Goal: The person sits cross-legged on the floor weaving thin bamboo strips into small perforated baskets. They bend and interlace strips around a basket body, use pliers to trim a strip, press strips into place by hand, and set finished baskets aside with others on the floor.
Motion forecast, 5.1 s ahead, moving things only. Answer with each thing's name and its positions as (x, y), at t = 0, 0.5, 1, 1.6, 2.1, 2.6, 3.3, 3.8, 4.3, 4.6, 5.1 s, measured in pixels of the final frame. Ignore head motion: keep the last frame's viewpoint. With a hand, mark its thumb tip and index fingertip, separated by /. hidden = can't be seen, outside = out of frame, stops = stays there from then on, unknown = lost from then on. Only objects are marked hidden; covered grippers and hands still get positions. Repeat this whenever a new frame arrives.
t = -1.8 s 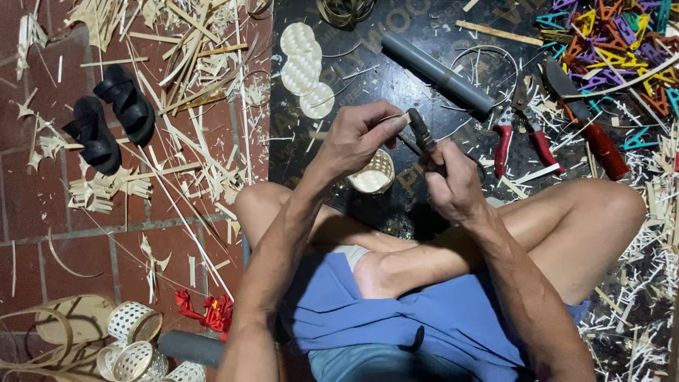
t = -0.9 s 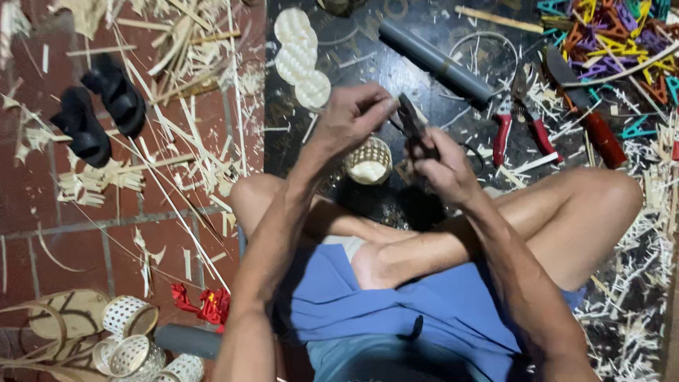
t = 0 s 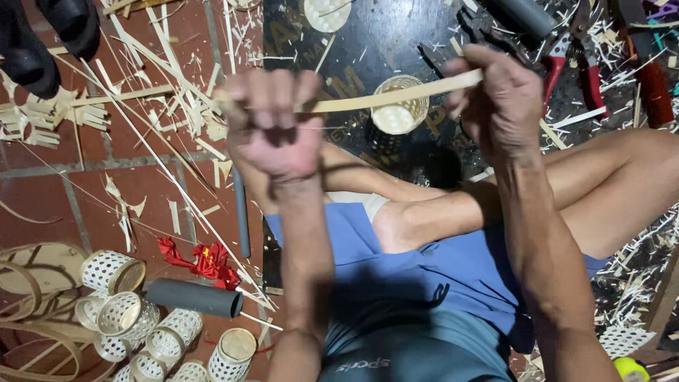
small woven bamboo basket: (399, 106) (400, 108) (421, 116) stops
flat bamboo strip: (361, 102) (533, 94) (498, 118) (451, 130) (421, 92) (423, 94) (426, 96) (425, 94) (423, 96) stops
left hand: (212, 105)/(239, 108) (379, 117)/(369, 97) (373, 124)/(381, 105) (391, 157)/(402, 152) (399, 156)/(406, 148) (412, 156)/(415, 149) (400, 152)/(405, 146) (415, 143)/(414, 141) (409, 147)/(410, 145) (404, 150)/(407, 143) (402, 154)/(402, 149)
right hand: (504, 65)/(477, 55) (670, 83)/(641, 87) (619, 102)/(598, 100) (502, 155)/(484, 143) (442, 165)/(434, 153) (453, 162)/(442, 152) (441, 175)/(432, 163) (441, 165)/(435, 152) (441, 163)/(434, 151) (440, 163)/(435, 150) (435, 161)/(430, 145)

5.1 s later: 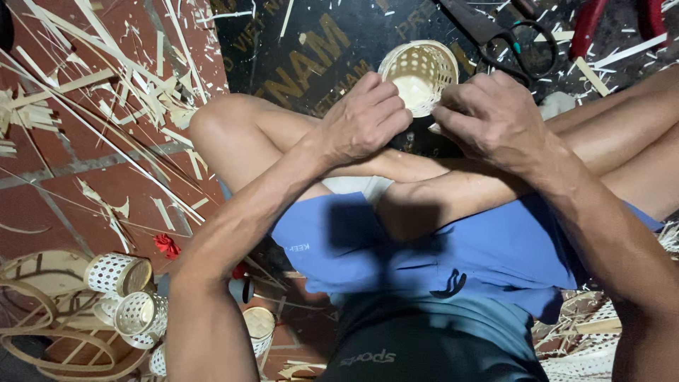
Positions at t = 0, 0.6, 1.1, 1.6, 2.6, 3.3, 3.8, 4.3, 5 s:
small woven bamboo basket: (418, 76) (419, 76) (417, 75) (416, 73) (418, 69) (413, 66) (418, 64) stops
flat bamboo strip: (418, 44) (420, 46) (418, 52) (418, 50) (420, 59) (400, 57) (411, 46) (421, 43) (423, 48)
left hand: (401, 124)/(401, 119) (398, 129)/(397, 121) (397, 131)/(413, 109) (398, 134)/(417, 104) (402, 138)/(419, 111) (418, 151)/(421, 113) (415, 150)/(424, 107) (414, 150)/(416, 108) (408, 140)/(411, 122)
right hand: (441, 127)/(435, 110) (431, 121)/(423, 105) (453, 127)/(437, 112) (448, 118)/(430, 107) (447, 133)/(435, 122) (425, 58)/(432, 37) (433, 70)/(433, 43) (465, 122)/(456, 107) (461, 127)/(446, 112)

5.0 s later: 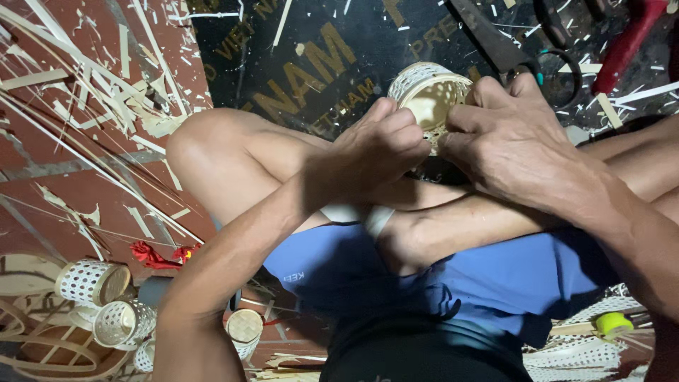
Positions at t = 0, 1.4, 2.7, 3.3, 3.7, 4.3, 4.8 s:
small woven bamboo basket: (430, 102) (443, 141) stops
flat bamboo strip: (433, 79) (394, 24) (411, 17) outside outside (337, 13) (387, 100)
large black scissors: (513, 57) (513, 57) (542, 67) (566, 220) (598, 241) outside outside
left hand: (409, 173)/(414, 157) (398, 150)/(402, 139) (379, 80)/(388, 66) (434, 110)/(438, 98) (441, 109)/(458, 99) (380, 80)/(383, 68) (110, 150)/(162, 134)
right hand: (465, 167)/(451, 149) outside (491, 88)/(509, 54) (477, 146)/(532, 97) (478, 148)/(518, 99) outside outside

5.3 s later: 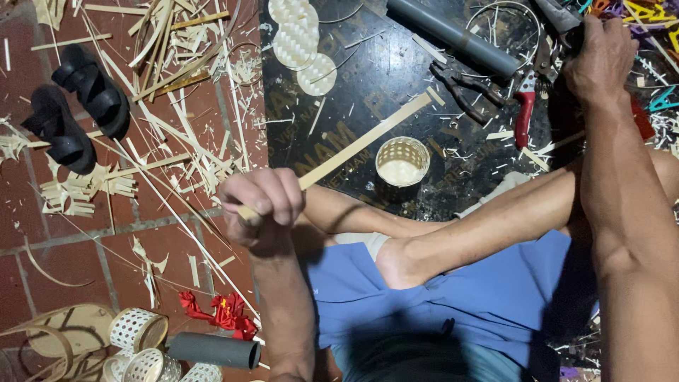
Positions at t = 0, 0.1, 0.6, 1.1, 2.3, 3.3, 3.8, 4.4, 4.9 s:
small woven bamboo basket: (402, 162) (402, 162) (402, 162) (402, 162) (402, 162) (402, 162) (402, 162) (416, 163) (418, 160)
flat bamboo strip: (345, 155) (346, 155) (349, 184) (320, 117) (356, 79) (355, 112) (335, 117) (342, 128) (340, 127)
large black scissors: (564, 23) (563, 21) (577, 31) (577, 31) (577, 31) hidden hidden hidden hidden
red-handled pruning shears: (530, 85) (530, 85) (530, 85) (553, 84) (465, 170) (461, 127) (474, 119) stops
left hand: (242, 216)/(263, 209) (257, 230)/(274, 225) (268, 298)/(295, 297) (374, 167)/(378, 156) (432, 127)/(431, 119) (288, 174)/(298, 173) (310, 163)/(316, 155) (397, 145)/(393, 142) (402, 155)/(386, 132)
right hand: (582, 56)/(584, 20) (584, 53)/(584, 18) (514, 113)/(567, 83) (539, 110)/(543, 110) (432, 195)/(449, 160) (460, 151)/(481, 114) (433, 134)/(433, 116) (423, 143)/(426, 138) (442, 144)/(448, 133)

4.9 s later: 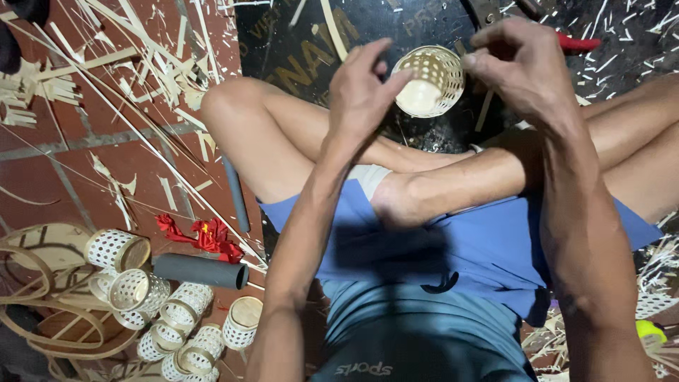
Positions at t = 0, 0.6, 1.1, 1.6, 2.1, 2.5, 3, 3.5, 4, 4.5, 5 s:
flat bamboo strip: (334, 32) (354, 48) (358, 60) (356, 52) (364, 39) (355, 39) (356, 31) (509, 97) (508, 115) (475, 87) (436, 56)
left hand: (409, 75)/(392, 42) (404, 85)/(403, 47) (415, 104)/(398, 62) (405, 100)/(389, 66) (406, 86)/(402, 63) (398, 82)/(401, 74) (353, 116)/(360, 93) (252, 73)/(302, 69) (317, 92)/(350, 85) (409, 155)/(420, 137) (411, 133)/(424, 119)
right hand: (460, 63)/(469, 47) (461, 79)/(471, 70) (448, 102)/(455, 72) (478, 75)/(480, 58) (459, 58)/(463, 52) (456, 57)/(460, 55) (534, 1)/outside (671, 38)/(635, 47) outside/(649, 71) (502, 166)/(501, 146) (461, 143)/(451, 129)

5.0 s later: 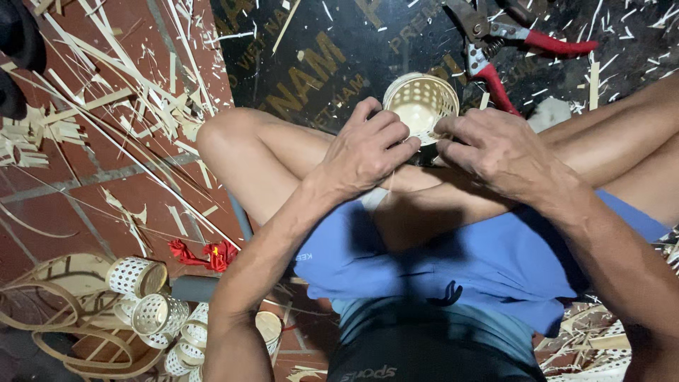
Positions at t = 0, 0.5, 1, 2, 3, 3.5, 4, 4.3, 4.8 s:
flat bamboo strip: (422, 77) (422, 75) (422, 76) (425, 78) (422, 77) (423, 80) (421, 91) stops
left hand: (404, 154)/(415, 140) (407, 144)/(413, 138) (401, 154)/(400, 146) (401, 153)/(404, 145) (403, 159)/(421, 134) (401, 151)/(419, 133) (403, 151)/(410, 134) (403, 148)/(407, 132) (420, 162)/(405, 134)
right hand: (454, 160)/(443, 146) (455, 157)/(442, 142) (455, 159)/(442, 144) (431, 159)/(428, 135) (449, 152)/(445, 139) (446, 145)/(440, 132) (452, 142)/(452, 136) (449, 143)/(456, 137) (441, 140)/(459, 132)

